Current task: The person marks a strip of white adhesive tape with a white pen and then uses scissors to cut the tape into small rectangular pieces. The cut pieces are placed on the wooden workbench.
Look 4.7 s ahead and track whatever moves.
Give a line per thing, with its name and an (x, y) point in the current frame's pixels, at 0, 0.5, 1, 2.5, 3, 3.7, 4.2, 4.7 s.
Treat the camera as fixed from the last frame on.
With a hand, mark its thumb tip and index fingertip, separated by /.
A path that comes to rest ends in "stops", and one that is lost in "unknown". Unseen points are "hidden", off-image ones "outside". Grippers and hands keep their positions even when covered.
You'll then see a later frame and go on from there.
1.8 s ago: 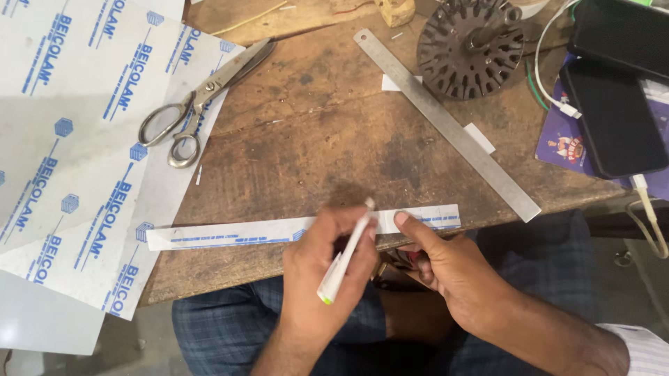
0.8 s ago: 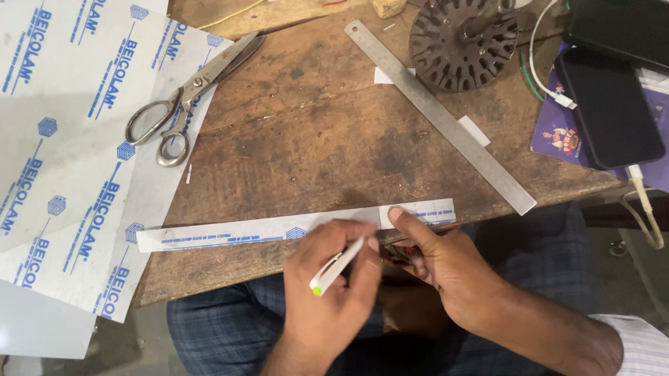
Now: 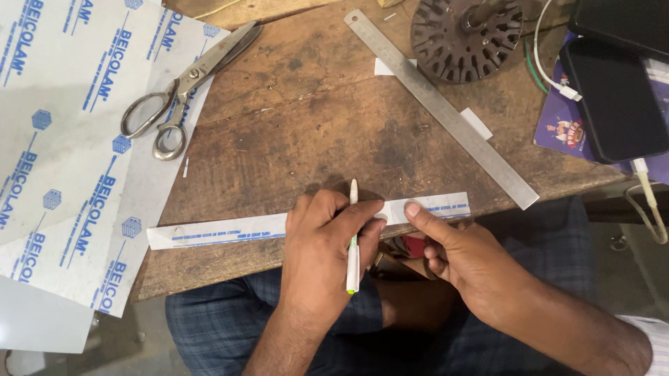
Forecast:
white pen with green end: (353, 237) (353, 235) (336, 241) (378, 237) (352, 237) (354, 238) (333, 250) (336, 243)
long white tape strip with blue print: (308, 222) (308, 222) (309, 221) (324, 222) (322, 220) (325, 222) stops
small white rectangular tape piece: (395, 212) (395, 210) (378, 213) (402, 209) (394, 211) (385, 212) stops
left hand: (381, 228)/(379, 203) (382, 224)/(378, 202) (359, 212)/(357, 177) (402, 227)/(397, 203) (380, 226)/(374, 200) (382, 227)/(377, 202) (359, 231)/(355, 214) (365, 228)/(359, 218)
right hand: (414, 210)/(415, 232) (410, 207)/(410, 231) (393, 211)/(399, 226) (414, 211)/(416, 234) (412, 208)/(412, 235) (393, 210)/(394, 229) stops

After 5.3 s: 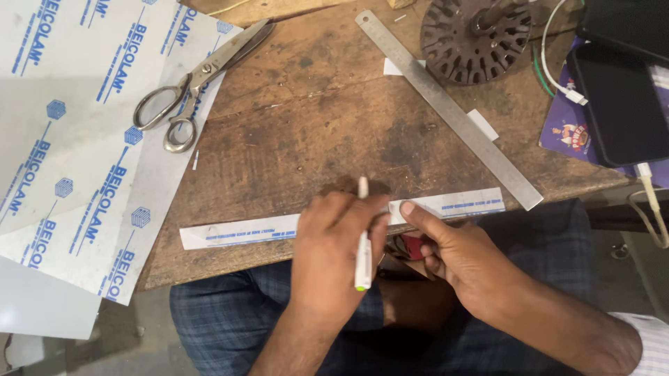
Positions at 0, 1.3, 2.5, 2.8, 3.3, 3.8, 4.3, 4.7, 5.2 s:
white pen with green end: (364, 234) (354, 236) (338, 251) (343, 262) (356, 245) (335, 247) (335, 247) (335, 247) (315, 247)
small white rectangular tape piece: (396, 212) (394, 211) (381, 216) (382, 216) (387, 215) (379, 217) (378, 217) (365, 215) (364, 216)
left hand: (384, 220)/(383, 197) (383, 227)/(378, 202) (368, 230)/(360, 221) (368, 247)/(365, 233) (381, 232)/(375, 208) (362, 231)/(356, 208) (362, 230)/(356, 207) (361, 231)/(355, 207) (345, 233)/(335, 219)
right hand: (408, 210)/(414, 229) (409, 203)/(398, 228) (392, 212)/(392, 235) (393, 212)/(395, 237) (401, 213)/(401, 231) (398, 211)/(396, 233) (394, 212)/(393, 232) (376, 215)/(378, 226) (375, 215)/(377, 235)

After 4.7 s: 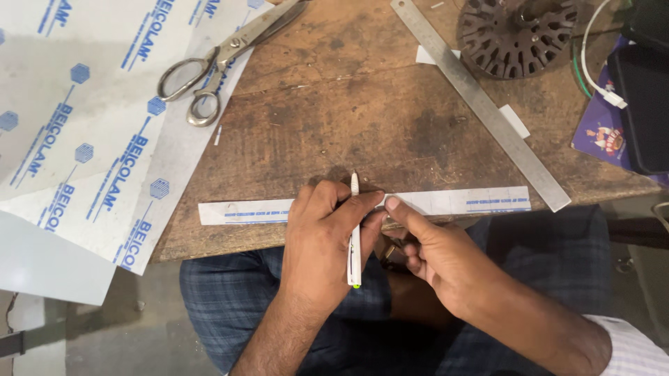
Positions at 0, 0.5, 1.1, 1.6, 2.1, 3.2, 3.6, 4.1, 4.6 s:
white pen with green end: (354, 231) (335, 229) (338, 231) (380, 228) (504, 207) (386, 217) (387, 218) (386, 218) (376, 224)
long white tape strip with blue print: (364, 207) (366, 206) (366, 205) (391, 203) (400, 201) (410, 195) stops
small white rectangular tape piece: (385, 203) (381, 205) (381, 205) (415, 200) hidden (427, 194) (427, 194) (415, 190) (410, 196)
left hand: (381, 217)/(377, 193) (365, 218)/(357, 203) (373, 225)/(368, 215) (405, 211)/(404, 192) (560, 200)/(560, 169) (416, 205)/(412, 182) (416, 204)/(412, 181) (411, 195)/(411, 172) (403, 206)/(399, 188)
right hand: (394, 204)/(394, 216) (393, 205)/(392, 225) (394, 206)/(393, 221) (429, 201)/(427, 223) (449, 203)/(443, 214) (442, 193)/(438, 214) (442, 191)/(434, 210) (424, 194)/(421, 210) (422, 196)/(425, 220)

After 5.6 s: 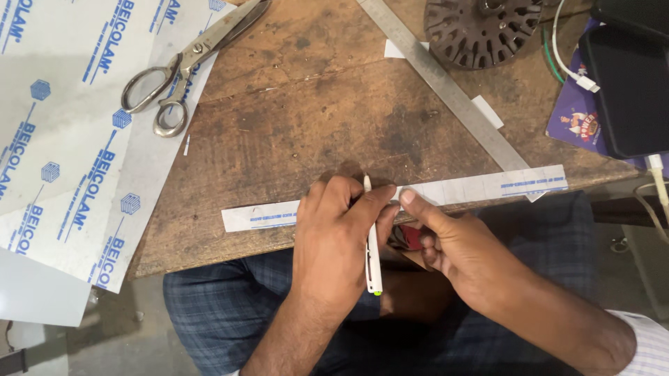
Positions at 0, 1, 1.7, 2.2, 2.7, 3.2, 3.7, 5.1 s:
white pen with green end: (371, 236) (350, 239) (334, 243) (335, 235) (340, 230) (329, 232) (327, 231) (310, 241)
small white rectangular tape piece: (397, 196) (381, 202) (378, 200) (379, 199) (377, 200) (376, 200) (373, 199) (359, 200)
left hand: (393, 214)/(389, 189) (375, 215)/(371, 190) (361, 218)/(353, 200) (365, 220)/(357, 212) (363, 211)/(360, 188) (355, 213)/(350, 192) (355, 211)/(350, 190) (342, 220)/(338, 210)
right hand: (409, 197)/(411, 215) (404, 198)/(401, 212) (393, 200)/(399, 220) (393, 199)/(396, 221) (390, 201)/(397, 219) (393, 200)/(395, 218) (389, 199)/(388, 215) (372, 199)/(375, 219)

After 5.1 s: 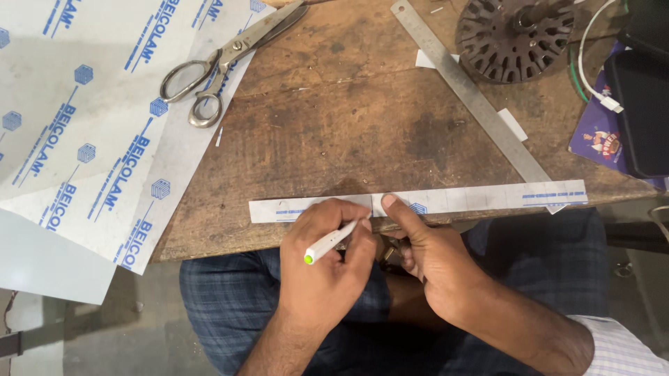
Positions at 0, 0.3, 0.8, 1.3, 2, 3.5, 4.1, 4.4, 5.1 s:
white pen with green end: (332, 240) (335, 239) (362, 228) (361, 227) (347, 238) (345, 231) (346, 231) (343, 232) (325, 238)
long white tape strip with blue print: (418, 203) (424, 202) (449, 201) stops
small white rectangular tape piece: (377, 205) (384, 205) (408, 205) (406, 204) (390, 205) (389, 204) (388, 204) (376, 202) (371, 205)
left hand: (364, 221)/(362, 211) (362, 215)/(363, 199) (393, 217)/(390, 192) (392, 215)/(388, 191) (375, 217)/(369, 195) (376, 218)/(370, 192) (376, 219)/(370, 194) (372, 214)/(368, 190) (360, 222)/(354, 210)
right hand: (391, 204)/(391, 224) (398, 205)/(400, 221) (425, 202)/(424, 225) (420, 201)/(411, 221) (405, 202)/(403, 222) (407, 203)/(404, 227) (406, 203)/(392, 222) (384, 203)/(384, 220) (384, 203)/(378, 230)

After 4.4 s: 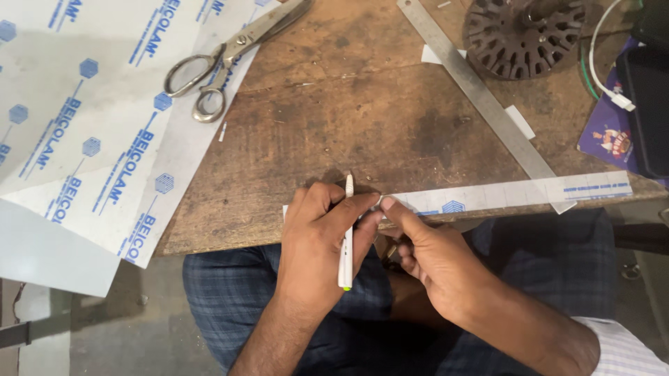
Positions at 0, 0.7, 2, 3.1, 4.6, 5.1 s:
white pen with green end: (347, 233) (329, 238) (349, 234) (329, 240) (356, 233) (357, 235)
long white tape strip with blue print: (456, 200) (457, 198) (473, 196) (476, 197) (494, 193) (494, 193)
small white rectangular tape piece: (380, 203) (376, 205) (393, 204) (376, 206) (399, 203) (399, 205)
left hand: (377, 215)/(373, 191) (364, 222)/(359, 211) (380, 219)/(374, 196) (358, 222)/(354, 206) (385, 220)/(379, 194) (386, 218)/(380, 194)
right hand: (389, 203)/(389, 221) (389, 204)/(383, 230) (410, 202)/(409, 223) (388, 204)/(382, 230) (417, 202)/(418, 220) (414, 200)/(411, 220)

